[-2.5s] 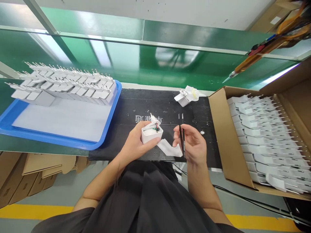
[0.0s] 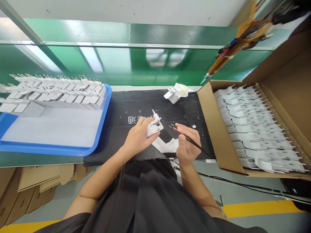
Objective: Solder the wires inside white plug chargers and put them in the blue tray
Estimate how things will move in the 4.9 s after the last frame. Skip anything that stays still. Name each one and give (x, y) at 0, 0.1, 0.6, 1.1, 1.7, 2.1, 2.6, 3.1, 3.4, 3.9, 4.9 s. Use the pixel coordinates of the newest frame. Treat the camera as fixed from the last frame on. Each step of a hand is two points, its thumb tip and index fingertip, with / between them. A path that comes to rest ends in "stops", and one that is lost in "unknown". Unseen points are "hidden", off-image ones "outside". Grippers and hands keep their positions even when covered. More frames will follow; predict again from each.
white plug charger: (154, 127) (164, 124) (193, 117) (158, 122) (142, 131) (141, 135) (142, 134) (144, 134) (143, 134) (135, 127) (9, 108)
black tweezers: (190, 140) (204, 139) (215, 137) (185, 134) (157, 135) stops
left hand: (158, 133)/(157, 122) (162, 130)/(166, 119) (179, 114)/(191, 114) (161, 131)/(158, 119) (149, 137)/(142, 125) (143, 130)/(146, 123) (139, 131)/(142, 118) (141, 135)/(143, 123) (142, 134)/(144, 124) (132, 118)/(141, 116) (47, 109)/(33, 103)
right hand: (180, 136)/(178, 131) (195, 134)/(193, 129) (210, 132)/(211, 126) (178, 131)/(175, 123) (150, 140)/(148, 125) (147, 141)/(144, 130) (146, 140)/(145, 130) (148, 140)/(148, 129) (147, 140)/(147, 129) (155, 136)/(153, 120) unknown

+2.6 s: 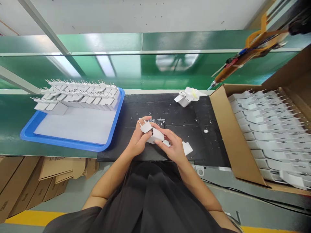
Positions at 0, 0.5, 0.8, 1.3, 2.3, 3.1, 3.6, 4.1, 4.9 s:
gold pen-shaped dispensing tool: (236, 63) (236, 63) (236, 63) (236, 63) hidden (248, 53) (248, 53) (248, 53) (245, 67)
white plug charger: (154, 133) (156, 133) (155, 133) (147, 127) (44, 106) (39, 107) stops
white plug charger: (182, 99) (182, 99) (182, 99) (182, 99) (182, 99) (177, 102) (162, 117) (151, 121) (145, 132)
left hand: (150, 132)/(152, 119) (151, 135)/(154, 124) (153, 135)/(155, 125) (143, 119)/(151, 118) (70, 109)/(60, 103) (116, 117)/(110, 104) (167, 131)/(162, 108) (159, 126)/(156, 115) (150, 133)/(150, 125)
right hand: (156, 141)/(155, 130) (158, 140)/(158, 130) (157, 140)/(157, 130) (166, 137)/(164, 121) unknown

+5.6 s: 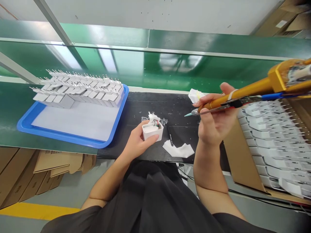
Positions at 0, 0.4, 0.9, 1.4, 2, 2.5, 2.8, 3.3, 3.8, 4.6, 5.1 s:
gold pen-shaped dispensing tool: (245, 94) (245, 103) hidden hidden hidden hidden hidden (260, 117) (250, 78) (263, 62) (263, 62)
white plug charger: (153, 130) (153, 128) (158, 125) (159, 126) (162, 126) (164, 127) (164, 127) (154, 128) (157, 134) (163, 138) (165, 140)
black tweezers: (170, 135) (170, 135) (170, 135) (170, 135) (170, 135) (170, 135) (170, 135) (170, 135) (170, 135) (174, 135) (209, 149)
left hand: (158, 136)/(155, 125) (158, 135)/(156, 123) (161, 131)/(161, 119) (164, 132)/(164, 119) (169, 133)/(165, 121) (175, 134)/(168, 120) (174, 135)/(168, 120) (159, 133)/(156, 122) (163, 142)/(161, 131) (167, 145)/(165, 132) (169, 147)/(169, 134)
right hand: (199, 110)/(223, 87) (199, 123)/(228, 90) (181, 130)/(209, 97) (187, 128)/(206, 101) (180, 142)/(204, 105) (183, 140)/(197, 110) (184, 146)/(199, 109) (203, 129)/(217, 107) (211, 100)/(236, 79) (173, 136)/(167, 136) (186, 149)/(203, 147)

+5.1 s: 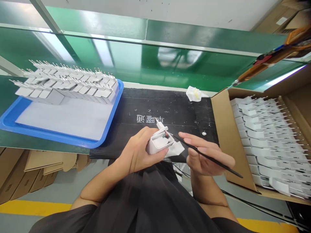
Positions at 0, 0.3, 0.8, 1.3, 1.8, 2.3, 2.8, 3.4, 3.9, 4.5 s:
white plug charger: (160, 141) (160, 143) (160, 142) (161, 142) (183, 124) (190, 117) (169, 132) (169, 139) (171, 146) (176, 148)
black tweezers: (207, 156) (198, 155) (188, 159) (201, 154) (262, 150) (242, 138) (185, 131) stops
small white lump: (204, 133) (204, 133) (204, 133) (204, 133) (205, 133) (205, 133) (205, 133) (196, 124) (200, 142) hidden
left hand: (164, 149)/(165, 135) (164, 150)/(165, 137) (165, 150)/(163, 136) (165, 150)/(163, 136) (177, 128)/(185, 119) (184, 120)/(194, 113) (175, 143)/(169, 126) (163, 142)/(168, 129) (164, 147)/(172, 137) (178, 163)/(173, 140)
right hand: (182, 151)/(199, 150) (177, 147)/(196, 149) (170, 148)/(179, 154) (178, 146)/(195, 148) (211, 138)/(224, 137) (205, 132)/(205, 126) (206, 135)/(205, 127) (197, 126)/(193, 123) (196, 146)/(198, 142) (203, 156)/(193, 156)

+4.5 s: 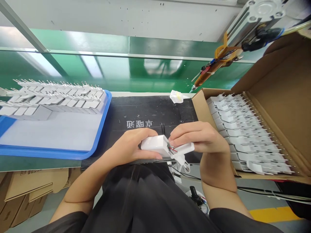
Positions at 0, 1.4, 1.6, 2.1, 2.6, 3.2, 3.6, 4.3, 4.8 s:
white plug charger: (159, 146) (151, 137) (154, 136) (156, 137) (154, 138) (150, 136) (150, 138) (149, 138) (144, 136)
left hand: (162, 159)/(157, 139) (152, 142)/(148, 130) (150, 140)/(151, 129) (152, 141)/(154, 131) (150, 141)/(153, 131) (148, 138)/(150, 132) (147, 140)/(150, 135) (147, 140)/(149, 134) (144, 139)/(145, 132)
right hand: (180, 148)/(173, 149) (178, 129)/(176, 121) (177, 147)/(167, 134) (149, 145)/(161, 120) (151, 147)/(156, 125) (159, 143)/(162, 136) (157, 142)/(160, 134) (155, 141)/(158, 133) (149, 138)/(151, 126)

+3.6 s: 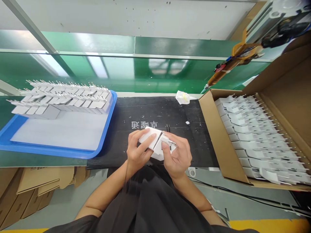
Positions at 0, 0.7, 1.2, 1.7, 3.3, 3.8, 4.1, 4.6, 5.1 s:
white plug charger: (155, 140) (155, 140) (145, 138) (105, 137) hidden hidden hidden hidden hidden
bunch of three white chargers: hidden hidden hidden hidden (230, 99) (222, 100) (220, 101) (218, 102) (238, 94)
left hand: (152, 142)/(156, 137) (153, 142)/(155, 136) (150, 141)/(151, 134) (122, 139)/(121, 134) (121, 139)/(121, 134) (131, 138)/(132, 136) stops
right hand: (163, 144)/(167, 136) (161, 143)/(164, 136) (155, 140)/(157, 128) (143, 138)/(143, 127) (232, 109)/(244, 95) (218, 104)/(224, 99) (215, 106)/(219, 101) (213, 106)/(215, 101) (230, 103)/(238, 86)

